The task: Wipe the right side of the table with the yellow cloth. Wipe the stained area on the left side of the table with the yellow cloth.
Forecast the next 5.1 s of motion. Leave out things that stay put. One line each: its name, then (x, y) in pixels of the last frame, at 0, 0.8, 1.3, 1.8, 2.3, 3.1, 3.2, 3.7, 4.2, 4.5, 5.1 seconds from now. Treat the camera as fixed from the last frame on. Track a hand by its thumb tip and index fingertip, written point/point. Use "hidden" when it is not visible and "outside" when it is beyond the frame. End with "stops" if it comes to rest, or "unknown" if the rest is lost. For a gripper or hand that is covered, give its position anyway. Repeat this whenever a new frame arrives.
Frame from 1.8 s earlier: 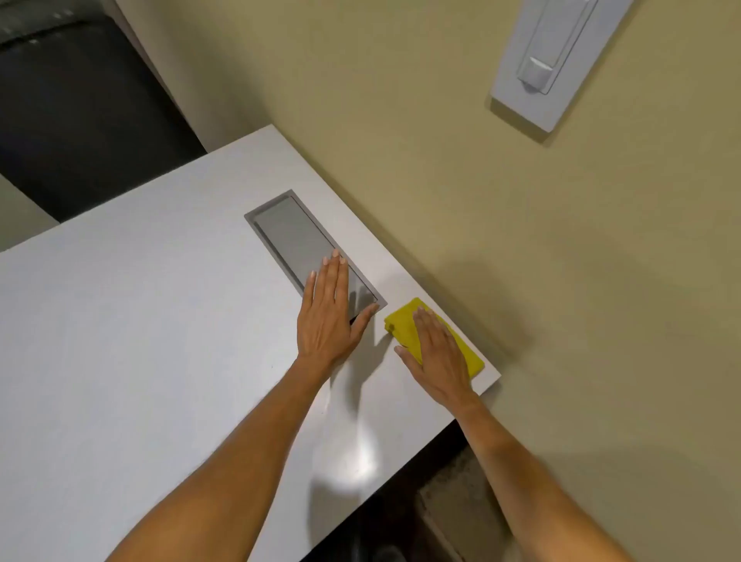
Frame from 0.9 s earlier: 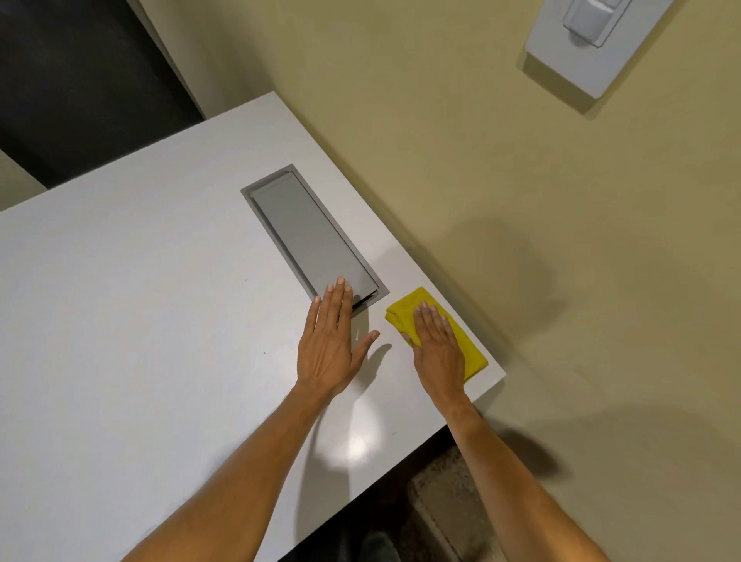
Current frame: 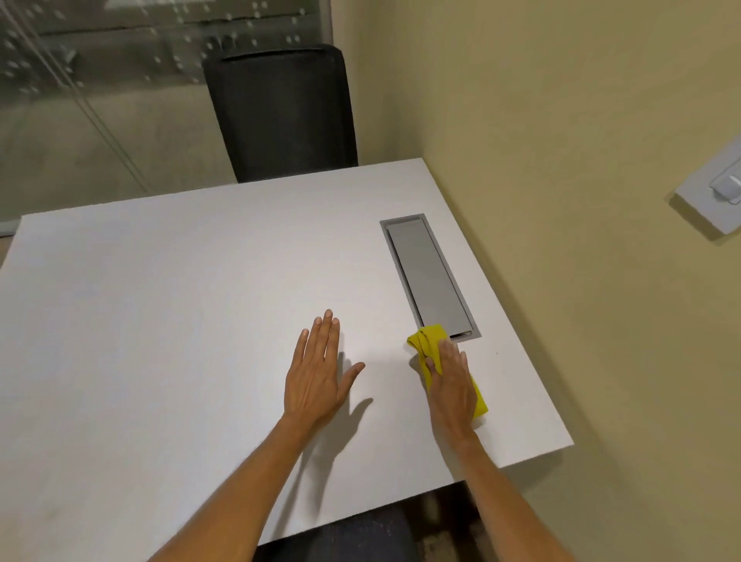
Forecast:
yellow cloth: (447, 371) (173, 402) (41, 477) (29, 515) (26, 525) (35, 523) (36, 522) (19, 509) outside outside outside
left hand: (358, 359)/(331, 322) (63, 435)/(26, 409) outside outside outside outside outside outside outside outside outside
right hand: (430, 357)/(445, 344) (137, 401)/(167, 369) outside/(27, 450) outside/(40, 480) outside/(24, 482) (4, 523)/(25, 482) (6, 522)/(26, 481) outside/(14, 465) outside outside outside

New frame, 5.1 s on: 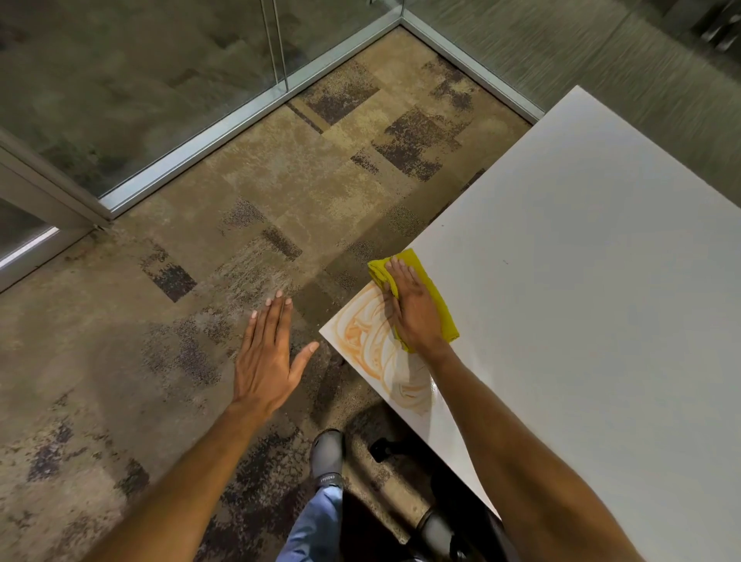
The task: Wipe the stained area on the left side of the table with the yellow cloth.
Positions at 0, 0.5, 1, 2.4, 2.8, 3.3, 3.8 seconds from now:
yellow cloth: (413, 300) (371, 338) (378, 357) (442, 305) (392, 354) (467, 425) (477, 365)
left hand: (311, 342)/(282, 302) (306, 344)/(274, 304) (300, 354)/(265, 315) (292, 359)/(257, 322) (316, 361)/(281, 323) (334, 360)/(298, 321) (323, 363)/(288, 325)
right hand: (387, 287)/(390, 262) (344, 338)/(335, 308) (358, 363)/(342, 337) (422, 293)/(423, 266) (377, 362)/(359, 333) (449, 430)/(438, 403) (457, 345)/(461, 318)

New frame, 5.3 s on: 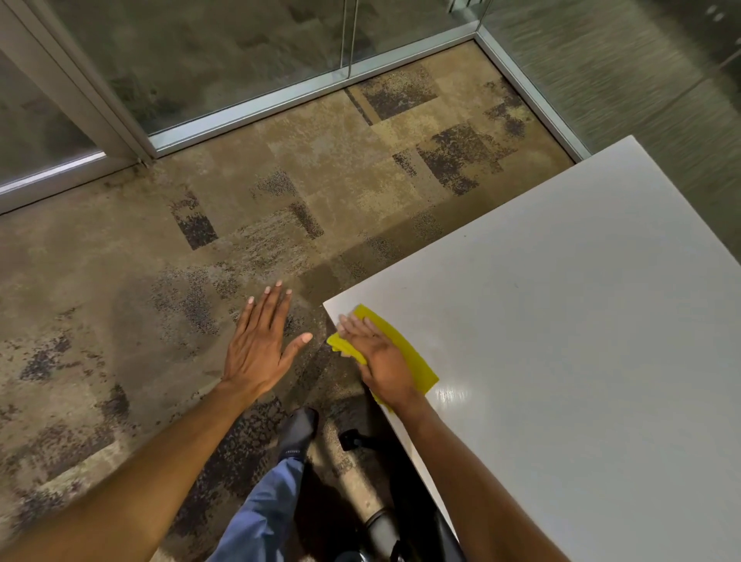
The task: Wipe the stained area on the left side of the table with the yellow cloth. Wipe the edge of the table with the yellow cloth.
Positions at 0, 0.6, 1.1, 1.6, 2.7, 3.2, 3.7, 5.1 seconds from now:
yellow cloth: (383, 353) (438, 448) (490, 418) (442, 309) (456, 448) (474, 371) (372, 317) (412, 253)
left hand: (307, 330)/(283, 292) (324, 340)/(301, 298) (316, 342)/(294, 301) (280, 331)/(256, 292) (319, 336)/(295, 297) (308, 333)/(285, 295) (282, 319)/(256, 281) (285, 323)/(268, 302)
right hand: (354, 351)/(341, 322) (405, 449)/(391, 421) (485, 393)/(481, 360) (423, 286)/(426, 260) (435, 437)/(425, 409) (470, 347)/(481, 319) (350, 296)/(349, 269) (380, 235)/(393, 238)

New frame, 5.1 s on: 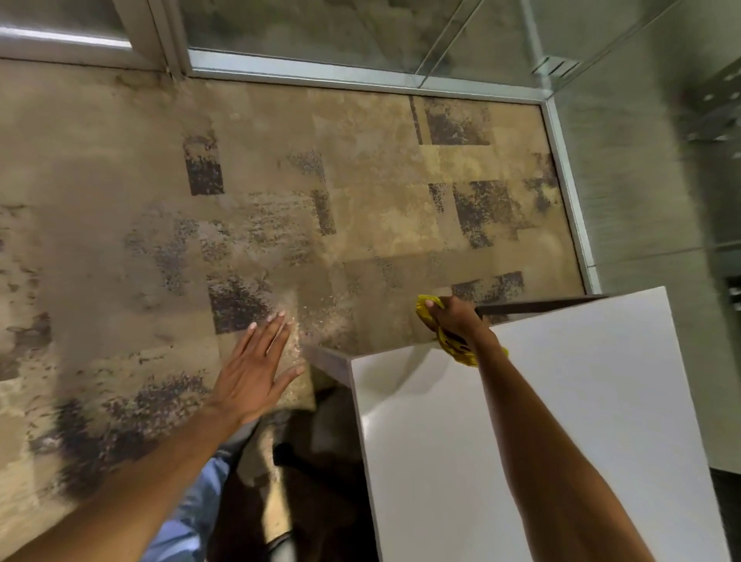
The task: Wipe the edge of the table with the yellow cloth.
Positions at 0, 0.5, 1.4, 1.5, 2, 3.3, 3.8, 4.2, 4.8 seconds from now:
yellow cloth: (452, 333) (428, 344) (358, 366) (352, 370) (351, 396) (377, 442) (386, 499) (394, 537) outside
left hand: (299, 363)/(284, 325) (299, 374)/(283, 336) (279, 368)/(259, 329) (274, 366)/(254, 328) (224, 372)/(205, 343) (236, 428)/(213, 390) (247, 463)/(221, 416) (249, 492)/(225, 439) (259, 496)/(237, 433)
right hand: (428, 302)/(435, 305) (396, 308)/(407, 323) (316, 327)/(343, 341) (306, 329)/(334, 341) (315, 384)/(307, 371) (344, 456)/(337, 442) (354, 521)/(345, 499) (347, 532)/(348, 507) outside

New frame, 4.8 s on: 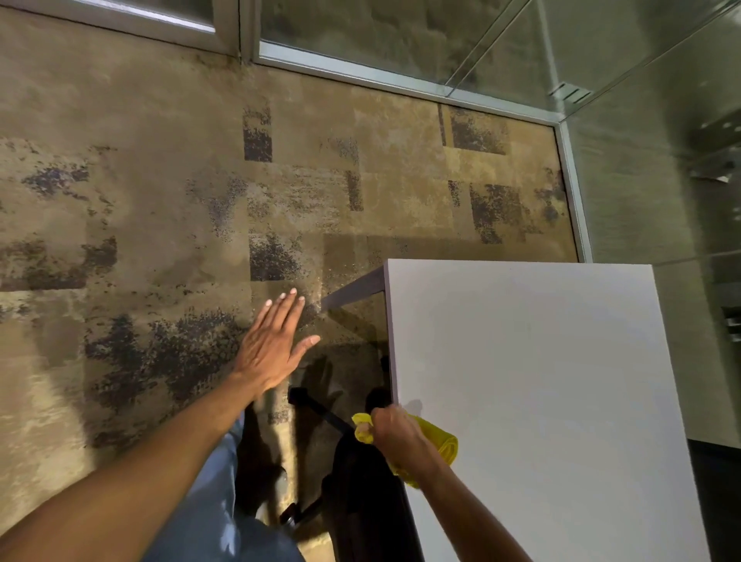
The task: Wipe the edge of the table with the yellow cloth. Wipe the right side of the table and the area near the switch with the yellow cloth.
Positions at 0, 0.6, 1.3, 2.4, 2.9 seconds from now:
yellow cloth: (411, 444) (454, 381) (596, 560) outside outside
left hand: (315, 333)/(297, 297) (387, 315)/(374, 279) (543, 418)/(556, 367) outside outside
right hand: (372, 432)/(381, 428) (467, 348)/(444, 345) (610, 529)/(638, 510) outside outside

